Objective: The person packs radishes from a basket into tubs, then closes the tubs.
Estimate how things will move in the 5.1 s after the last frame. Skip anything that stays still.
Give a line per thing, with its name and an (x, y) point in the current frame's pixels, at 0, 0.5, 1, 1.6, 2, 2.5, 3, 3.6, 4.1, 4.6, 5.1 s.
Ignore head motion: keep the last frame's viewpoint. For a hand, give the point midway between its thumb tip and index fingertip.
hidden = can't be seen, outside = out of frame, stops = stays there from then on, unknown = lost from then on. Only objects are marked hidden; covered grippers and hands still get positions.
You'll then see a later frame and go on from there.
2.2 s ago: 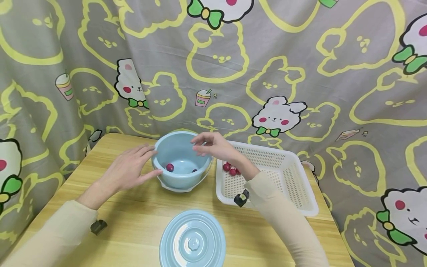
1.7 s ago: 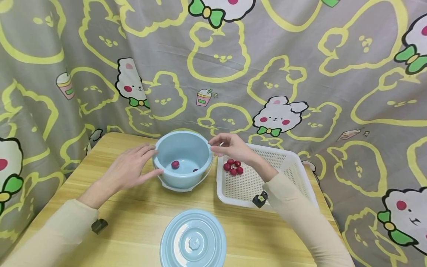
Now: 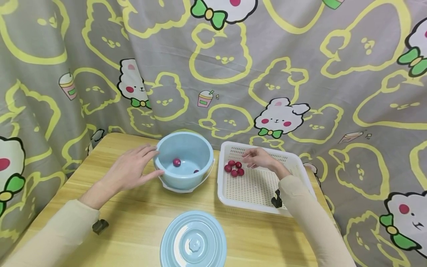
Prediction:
small red radish: (241, 172) (241, 172) (241, 172) (241, 172) (241, 172) (241, 172) (243, 170) (241, 161) (234, 154) (224, 148) (203, 145)
right hand: (243, 160) (244, 163) (243, 169) (242, 172) (241, 173) (240, 174) (242, 172) (241, 163) (234, 155) (224, 149) (203, 146)

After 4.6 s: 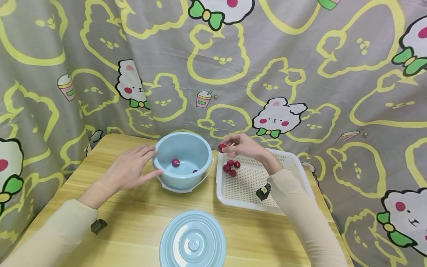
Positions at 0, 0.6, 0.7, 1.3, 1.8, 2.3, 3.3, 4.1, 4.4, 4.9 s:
small red radish: (222, 148) (202, 145) (196, 146) (185, 152) (184, 154) (179, 158) (170, 167) stops
right hand: (223, 149) (202, 145) (196, 147) (184, 153) (182, 155) (182, 155) (191, 152) (218, 148) (226, 150) (233, 153)

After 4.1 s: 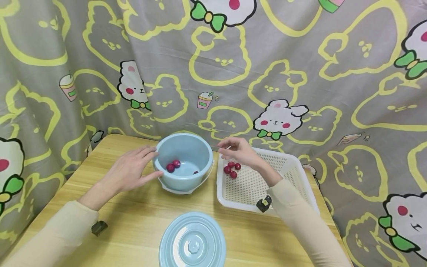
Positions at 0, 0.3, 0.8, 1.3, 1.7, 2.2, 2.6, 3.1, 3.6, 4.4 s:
small red radish: (238, 166) (238, 166) (238, 166) (238, 166) (238, 166) (238, 166) (238, 167) (238, 168) (238, 168) (242, 158)
right hand: (219, 150) (227, 151) (234, 154) (237, 157) (237, 161) (239, 163) (239, 166) (238, 171) (239, 170) (243, 160)

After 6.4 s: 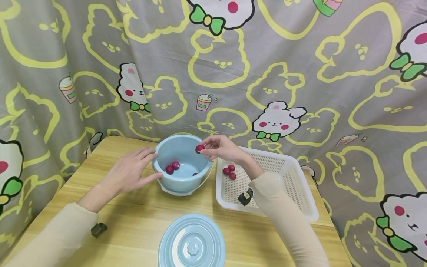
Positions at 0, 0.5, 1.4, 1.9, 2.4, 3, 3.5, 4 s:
small red radish: (199, 149) (188, 153) hidden hidden hidden hidden hidden hidden
right hand: (200, 150) (189, 154) (184, 160) (185, 158) (196, 155) (215, 153) (226, 153) (232, 155)

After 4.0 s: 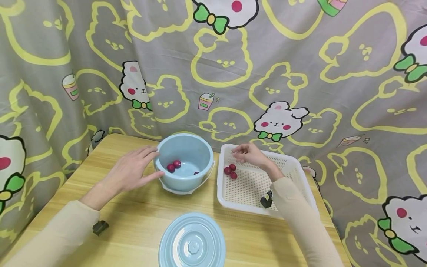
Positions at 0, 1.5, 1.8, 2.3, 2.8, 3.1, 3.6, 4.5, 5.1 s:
small red radish: (232, 168) (232, 168) (232, 167) (233, 168) (233, 168) (236, 165) (237, 161) (229, 151) (212, 150)
right hand: (234, 155) (234, 167) (233, 167) (233, 170) (234, 170) (237, 167) (238, 164) (229, 153) (211, 152)

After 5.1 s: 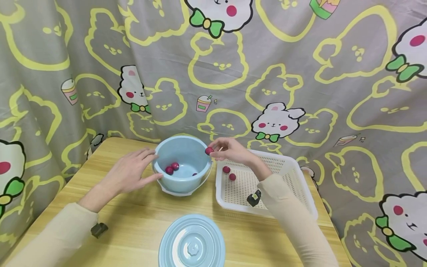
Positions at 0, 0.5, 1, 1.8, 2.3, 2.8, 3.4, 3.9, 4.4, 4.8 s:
small red radish: (209, 151) (193, 151) (181, 157) (179, 162) (184, 166) stops
right hand: (209, 153) (194, 154) (182, 160) (180, 163) (183, 160) (195, 154) (214, 154) (226, 155) (229, 159) (232, 162)

